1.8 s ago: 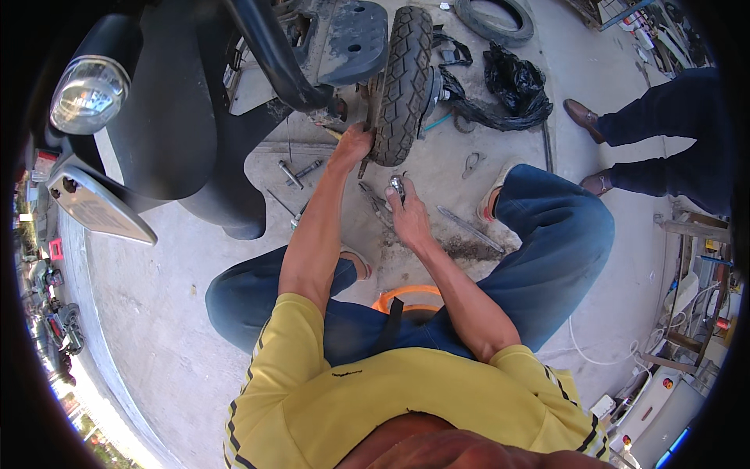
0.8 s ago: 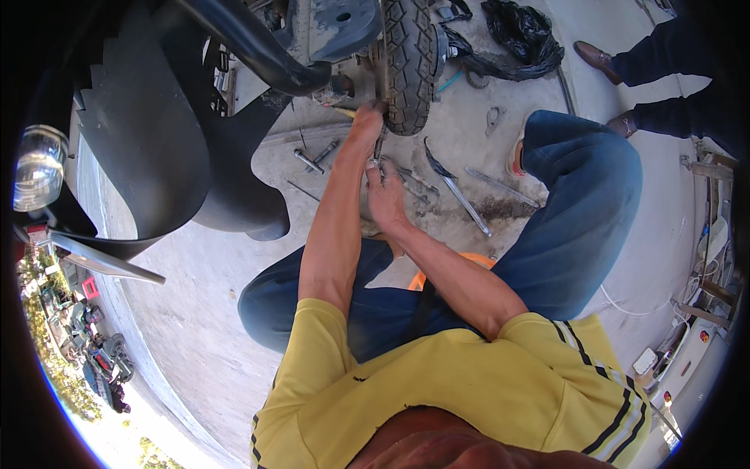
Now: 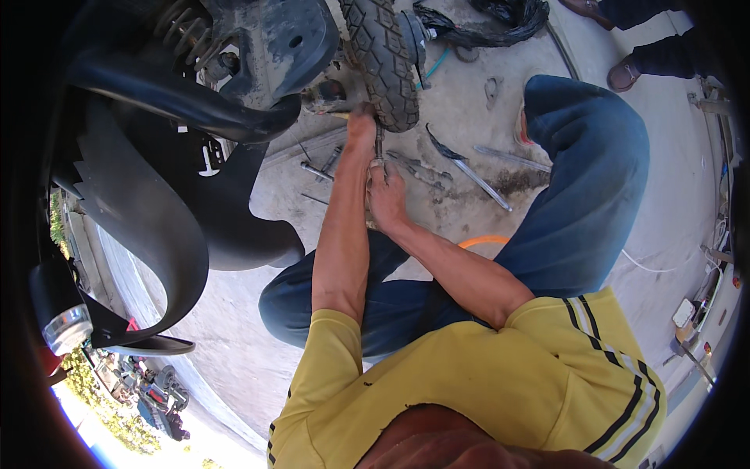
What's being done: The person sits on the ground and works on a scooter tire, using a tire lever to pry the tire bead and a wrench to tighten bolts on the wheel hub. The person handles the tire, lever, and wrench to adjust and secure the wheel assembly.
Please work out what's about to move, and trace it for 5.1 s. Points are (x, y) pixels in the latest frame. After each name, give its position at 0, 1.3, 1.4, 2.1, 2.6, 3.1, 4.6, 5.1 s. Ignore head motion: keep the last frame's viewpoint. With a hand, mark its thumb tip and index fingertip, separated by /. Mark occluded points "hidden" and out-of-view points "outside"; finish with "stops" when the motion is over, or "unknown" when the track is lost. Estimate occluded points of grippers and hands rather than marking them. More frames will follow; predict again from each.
metal air inflator nozzle with hose: (377, 166) (385, 166) (380, 164) (362, 165) (356, 172) (353, 173) stops
left hand: (371, 105)/(381, 107) (374, 121)/(379, 130) (376, 127)/(380, 137) (356, 144)/(359, 150) (355, 143)/(345, 161) (350, 152)/(343, 171) (346, 155)/(345, 164) (349, 152)/(348, 160)
right hand: (375, 163)/(370, 174) (386, 148)/(377, 161) (382, 150)/(374, 162) (360, 152)/(354, 164) (350, 170)/(351, 169) (348, 179)/(349, 170) (349, 183)/(355, 168) (347, 183)/(350, 172)

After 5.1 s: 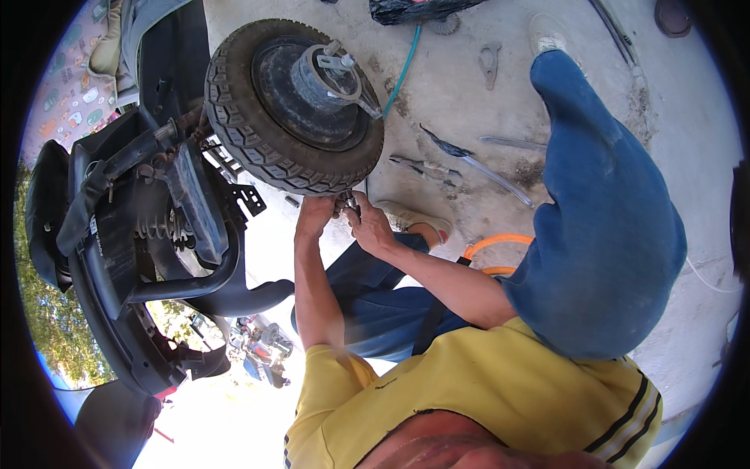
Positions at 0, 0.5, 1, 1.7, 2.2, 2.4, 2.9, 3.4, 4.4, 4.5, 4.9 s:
metal air inflator nozzle with hose: (349, 203) (354, 202) (359, 192) (363, 178) (364, 172) hidden hidden hidden hidden hidden hidden
low stool with orange frame: (497, 256) (497, 256) (497, 256) (497, 256) (497, 256) (497, 256) (497, 256) (490, 274) (414, 287) (410, 292) (380, 311)
left hand: (339, 186)/(341, 190) (341, 193)/(343, 190) (341, 185)/(343, 184) (345, 171)/(346, 164) (344, 162)/(341, 158) (347, 156)/(345, 152) (364, 182)/(350, 172) (508, 246)/(492, 233) (453, 283)/(442, 280) (447, 281)/(436, 279) (373, 189)/(371, 189)
right hand: (346, 210)/(350, 196) (348, 211)/(353, 196) (353, 193)/(355, 189) (355, 179)/(357, 172) (352, 166)/(354, 173) (356, 215)/(368, 205) (576, 172)/(583, 162) (406, 185)/(428, 165) (383, 287)/(386, 278) (372, 290)/(377, 283) (413, 258)/(426, 249)

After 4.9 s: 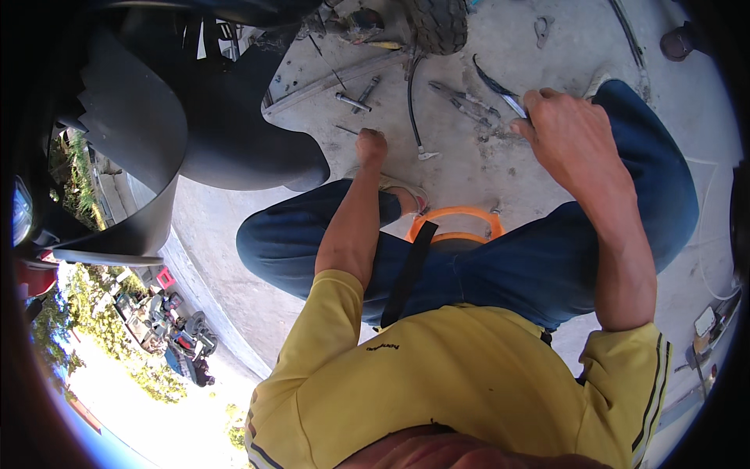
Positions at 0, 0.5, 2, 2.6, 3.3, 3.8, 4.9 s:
thin screwdriver with black and green handle: (354, 132) (362, 136) (455, 141) (455, 150) (438, 153) (437, 157) (441, 163)
small yellow-handled tool: (384, 45) (384, 45) (384, 45) (386, 49) (371, 75) (401, 85) (401, 85)
left hand: (380, 132)/(375, 133) (377, 144)/(371, 147) (365, 70)/(362, 59) (380, 53)/(375, 47) (364, 71)/(354, 71) (368, 60)/(360, 44) (398, 52)/(386, 41)
right hand: (523, 125)/(540, 115) (511, 124)/(526, 108) (467, 188)/(470, 185) (468, 207)/(475, 202) (461, 205)/(469, 200) (460, 207)/(467, 202) (459, 216)/(466, 210)

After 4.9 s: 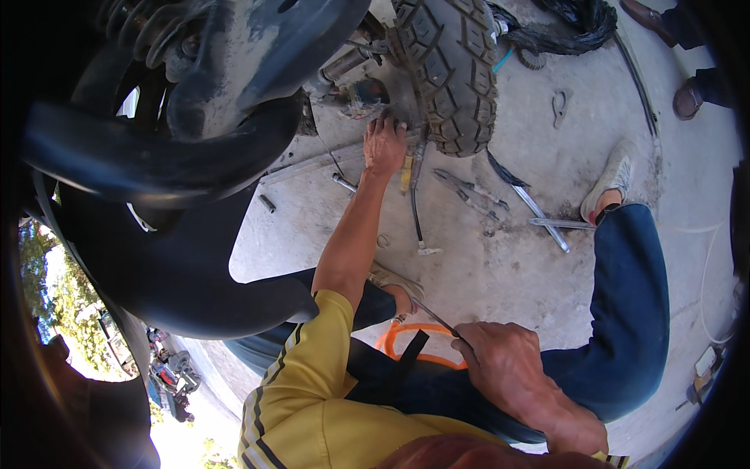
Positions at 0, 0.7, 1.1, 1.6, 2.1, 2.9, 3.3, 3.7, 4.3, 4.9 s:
thin screwdriver with black and green handle: (450, 329) (444, 329) (446, 325) (453, 250) (461, 290) (464, 274) (464, 272) (456, 273) (443, 261) (436, 270)
left hand: (404, 127)/(392, 112) (394, 115)/(392, 101) (401, 111)/(394, 109) (401, 169)/(403, 167) (417, 236)/(423, 230) (434, 234)/(436, 221) (434, 240)/(436, 227) (423, 239)/(424, 225) (408, 218)/(414, 213) (403, 213)/(409, 203)
right hand: (460, 348)/(468, 342) (452, 345)/(458, 340) (453, 339)/(459, 332) (457, 265)/(466, 259) (459, 300)/(456, 301) (466, 286)/(459, 278) (465, 285)/(461, 278) (459, 280)/(456, 278) (443, 271)/(443, 266) (439, 281)/(439, 268)

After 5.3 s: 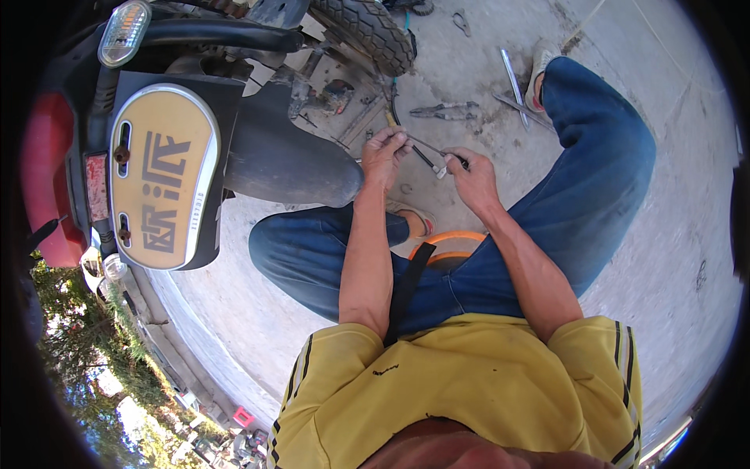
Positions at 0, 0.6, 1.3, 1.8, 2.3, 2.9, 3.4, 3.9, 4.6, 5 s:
thin screwdriver with black and green handle: (444, 154) (442, 151) (445, 152) (442, 160) (417, 156) (407, 148) (397, 124) (397, 124) (400, 116) (391, 107)
left hand: (401, 135)/(402, 131) (404, 136)/(405, 130) (404, 138)/(405, 130) (402, 137)/(403, 130) (395, 121)/(394, 112) (390, 110)/(391, 109) (383, 107)/(388, 103) (374, 78)/(394, 95) (388, 97)/(396, 98) (384, 94)/(392, 96)
right hand: (450, 158)/(445, 154) (449, 156)/(445, 155) (450, 154)/(447, 155) (447, 161)/(441, 166) (417, 158)/(413, 159) (407, 149)/(402, 149) (400, 124)/(396, 126) (397, 128)/(395, 129) (426, 93)/(421, 100) (423, 85)/(411, 88)

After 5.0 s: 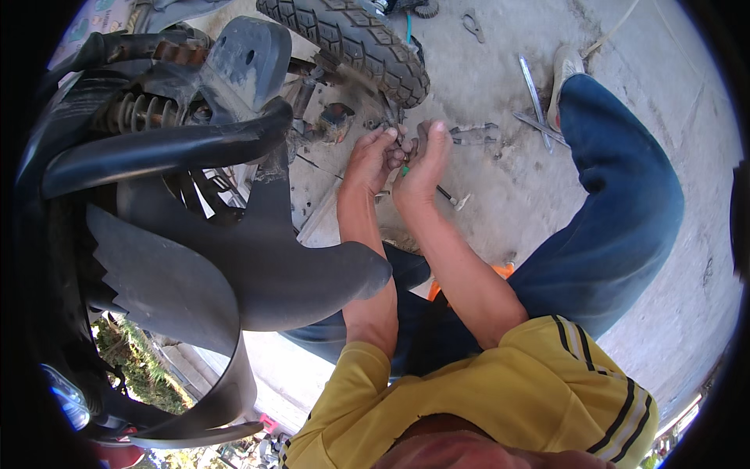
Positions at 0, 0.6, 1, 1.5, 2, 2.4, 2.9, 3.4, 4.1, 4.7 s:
thin screwdriver with black and green handle: (404, 150) (407, 148) (404, 145) (401, 143) (404, 146) (410, 146) (417, 149) (406, 146) (432, 180) (463, 158)
left hand: (393, 130)/(402, 130) (397, 131)/(406, 130) (395, 134)/(403, 133) (393, 138)/(402, 135) (396, 139)/(404, 135) (402, 133)/(409, 130) (408, 134)/(415, 131) (397, 137)/(406, 133) (404, 129)/(406, 127) (406, 125)/(414, 132)
right hand: (442, 124)/(425, 123) (437, 124)/(424, 116) (426, 135)/(404, 135) (420, 132)/(406, 131) (424, 131)/(411, 130) (433, 132)/(416, 134) (453, 127)/(439, 131) (429, 130)/(407, 133) (440, 173)/(437, 186) (455, 161)/(449, 170)

